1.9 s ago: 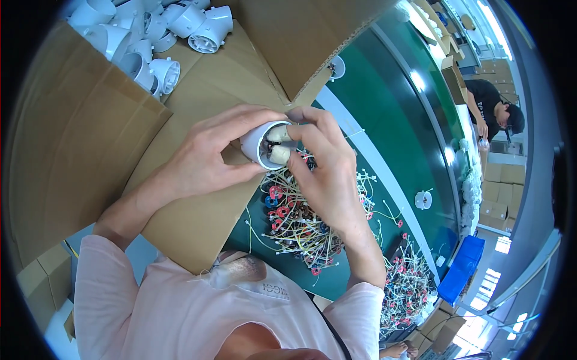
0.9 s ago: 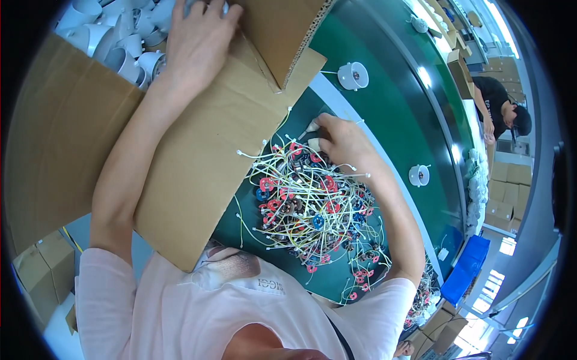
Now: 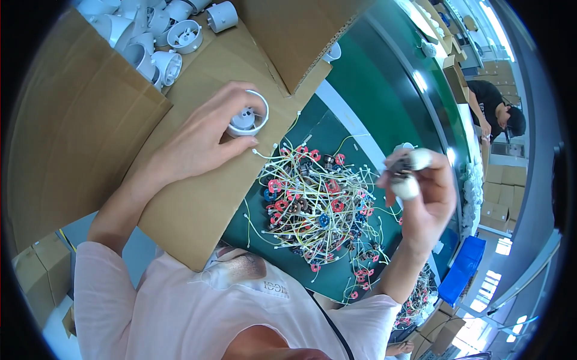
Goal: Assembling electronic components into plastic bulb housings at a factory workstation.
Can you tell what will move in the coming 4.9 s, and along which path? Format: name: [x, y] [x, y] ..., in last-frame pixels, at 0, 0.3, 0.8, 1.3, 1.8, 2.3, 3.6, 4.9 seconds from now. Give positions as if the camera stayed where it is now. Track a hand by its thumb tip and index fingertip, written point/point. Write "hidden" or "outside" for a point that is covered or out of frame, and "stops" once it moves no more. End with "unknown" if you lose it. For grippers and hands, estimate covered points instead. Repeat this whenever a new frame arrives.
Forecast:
white plastic housing: [245, 113] [249, 125] [245, 118] [247, 116] [244, 111] [256, 123] [374, 104] [339, 53]
white plastic housing: hidden hidden hidden hidden [155, 59] [155, 59] [221, 43] [245, 122]
small wired coil component: [400, 169] [393, 130] [345, 89] [341, 81] [331, 112] [273, 130] hidden hidden
left hand: [246, 138]/[255, 109] [254, 144]/[263, 102] [261, 150]/[255, 97] [260, 154]/[256, 90] [254, 137]/[245, 78] [258, 145]/[267, 93] [227, 70]/[232, 34] [249, 153]/[263, 96]
right hand: [401, 173]/[402, 146] [404, 138]/[395, 102] [353, 98]/[351, 67] [345, 88]/[344, 64] [326, 122]/[337, 94] [285, 140]/[284, 114] [382, 110]/[382, 102] [397, 154]/[374, 117]

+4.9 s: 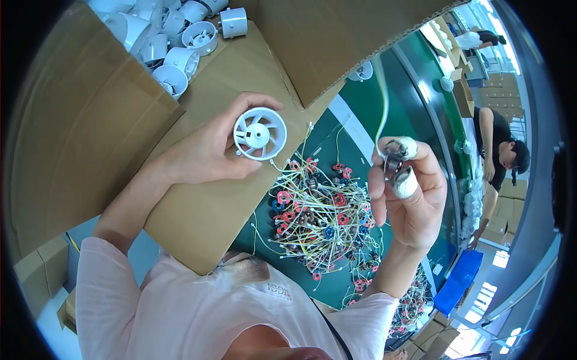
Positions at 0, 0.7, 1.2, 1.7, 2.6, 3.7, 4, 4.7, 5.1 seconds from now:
white plastic housing: [260, 133] [260, 139] [261, 140] [261, 137] [263, 143] [267, 141] [331, 130] [385, 117] [385, 117]
white plastic housing: [234, 22] [234, 22] [234, 22] [234, 22] [234, 22] [234, 22] [234, 22] [259, 122] [265, 126]
small wired coil component: [393, 164] [344, 153] [345, 140] [318, 138] [289, 145] [269, 141] [323, 128] [389, 117] [389, 117]
small wired coil component: hidden hidden hidden hidden hidden hidden hidden [330, 164] [377, 152]
left hand: [260, 164]/[276, 106] [254, 174]/[280, 119] [253, 173]/[279, 121] [256, 173]/[278, 117] [264, 169]/[286, 112] [269, 162]/[285, 111] [274, 132]/[285, 77] [249, 139]/[270, 106] [264, 155]/[278, 107]
right hand: [411, 177]/[390, 138] [369, 151]/[329, 134] [371, 135]/[330, 126] [339, 137]/[315, 120] [295, 163]/[288, 135] [285, 150]/[287, 131] [341, 140]/[342, 127] [338, 166]/[332, 156] [390, 148]/[378, 134]

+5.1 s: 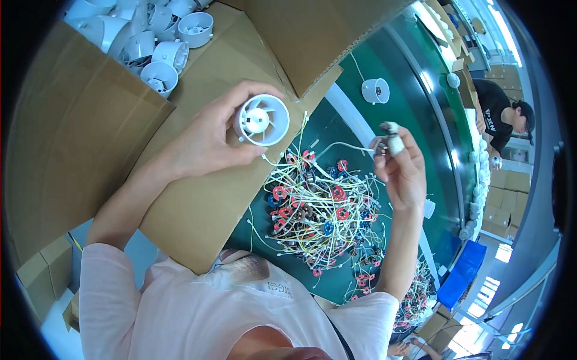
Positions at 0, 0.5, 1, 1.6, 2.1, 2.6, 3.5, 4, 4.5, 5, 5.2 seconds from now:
white plastic housing: [262, 120] [263, 143] [265, 153] [261, 140] [264, 149] [270, 152] [407, 140] [414, 148] stops
white plastic housing: [196, 29] [196, 29] [196, 29] [196, 29] [196, 29] [196, 29] [198, 24] [252, 77] [267, 115] [249, 126] [253, 124]
small wired coil component: [381, 145] [389, 176] [383, 144] [349, 132] [300, 147] [280, 158] hidden hidden [412, 132] stops
small wired coil component: hidden hidden hidden hidden hidden hidden hidden hidden [363, 145] [390, 176] [411, 168]
left hand: [262, 150]/[277, 99] [259, 178]/[283, 116] [253, 186]/[288, 131] [252, 174]/[285, 119] [264, 171]/[284, 117] [272, 176]/[289, 117] [213, 52]/[222, 19] [245, 87]/[267, 62] [256, 138]/[286, 97] [246, 153]/[275, 103] [255, 159]/[270, 103]
right hand: [394, 140]/[382, 125] [407, 194]/[387, 139] [403, 159]/[376, 109] [368, 148]/[350, 119] [306, 169]/[300, 139] [294, 164]/[289, 143] [411, 152]/[412, 140] [360, 156]/[356, 144] [370, 152]/[366, 132] [407, 186]/[385, 135] [429, 178]/[404, 129]

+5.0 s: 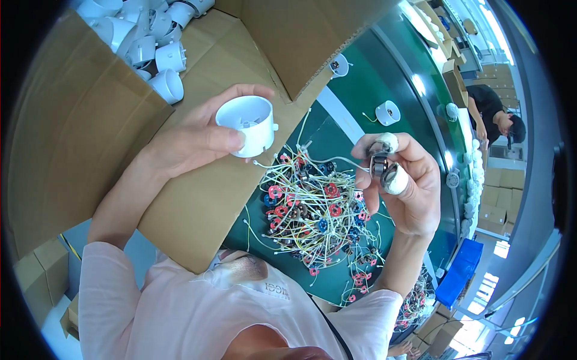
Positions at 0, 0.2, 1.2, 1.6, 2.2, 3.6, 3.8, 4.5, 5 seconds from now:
white plastic housing: [245, 126] [247, 125] [252, 143] [251, 135] [246, 122] [254, 150] [262, 151] [262, 144] [257, 134]
small wired coil component: [380, 166] [397, 157] [326, 101] [329, 99] [323, 120] [281, 154] [271, 154] [265, 144] [259, 133]
left hand: [243, 149]/[269, 104] [251, 157]/[265, 104] [251, 177]/[279, 123] [253, 173]/[273, 110] [252, 161]/[260, 97] [262, 179]/[276, 126] [261, 173]/[283, 121] [261, 166]/[278, 115] [259, 154]/[271, 108]
right hand: [396, 175]/[373, 129] [416, 165]/[391, 123] [356, 109]/[331, 83] [354, 116]/[342, 83] [345, 143]/[339, 109] [301, 158]/[292, 135] [283, 161]/[280, 140] [289, 149]/[286, 129] [275, 144]/[275, 127]

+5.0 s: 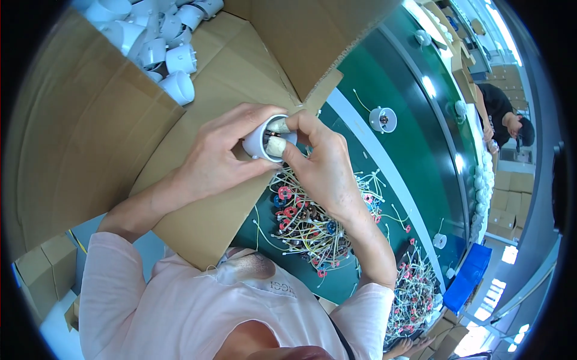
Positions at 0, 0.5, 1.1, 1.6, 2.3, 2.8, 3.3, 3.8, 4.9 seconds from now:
white plastic housing: [269, 138] [393, 136] [411, 136] [411, 136] [411, 136] [411, 136] [411, 136] hidden hidden
white plastic housing: [178, 87] [185, 64] [273, 107] [244, 106] [253, 114] [255, 124] [253, 108] [261, 123] [257, 142]
small wired coil component: [270, 137] hidden hidden [406, 125] [406, 125] [406, 125] [406, 125] hidden hidden
small wired coil component: hidden hidden [371, 201] [388, 202] [409, 228] [408, 229] [400, 181] [395, 142] [355, 111]
left hand: [271, 157]/[282, 113] [195, 104]/[199, 72] [260, 110]/[274, 93] [225, 120]/[260, 101] [254, 138]/[270, 93] [258, 152]/[266, 100] [250, 140]/[278, 119] [262, 149]/[276, 101] [252, 175]/[283, 119]
right hand: [286, 147]/[286, 131] [398, 145]/[397, 139] [380, 208]/[380, 200] [393, 213]/[397, 197] [404, 236]/[412, 219] [412, 235]/[415, 219] [411, 189]/[397, 155] [411, 151]/[384, 113] [352, 113]/[342, 86]

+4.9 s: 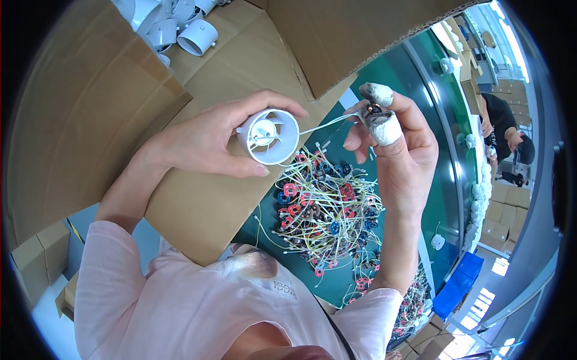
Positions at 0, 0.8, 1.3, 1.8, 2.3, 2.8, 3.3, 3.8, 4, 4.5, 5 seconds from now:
white plastic housing: [270, 136] [285, 136] [283, 133] [282, 136] [408, 134] [396, 114] [396, 114] [396, 114] [396, 114] [396, 114] hidden
white plastic housing: [197, 37] [197, 37] [197, 37] [197, 37] [198, 14] [303, 109] [263, 100] [277, 130] [274, 128] [276, 129] [273, 133]
small wired coil component: [373, 112] [302, 145] [284, 137] [282, 139] [411, 133] [398, 113] [398, 113] [398, 113] [398, 113] hidden hidden
small wired coil component: hidden hidden hidden hidden hidden [378, 191] [432, 217] [405, 174] [379, 159] [366, 184] [347, 200]
left hand: [263, 172]/[301, 114] [284, 164]/[302, 103] [280, 158]/[301, 109] [281, 167]/[300, 118] [215, 39]/[216, 23] [280, 113]/[317, 88] [251, 114]/[272, 73] [273, 166]/[300, 110] [269, 161]/[297, 109] [270, 161]/[300, 113] [265, 163]/[300, 117]
right hand: [379, 118]/[368, 87] [316, 153]/[315, 129] [312, 143]/[303, 123] [304, 146]/[300, 130] [414, 143]/[413, 136] [378, 196]/[376, 189] [433, 223]/[444, 205] [402, 188]/[421, 151] [372, 171]/[390, 142] [360, 190]/[376, 163] [351, 199]/[351, 191]

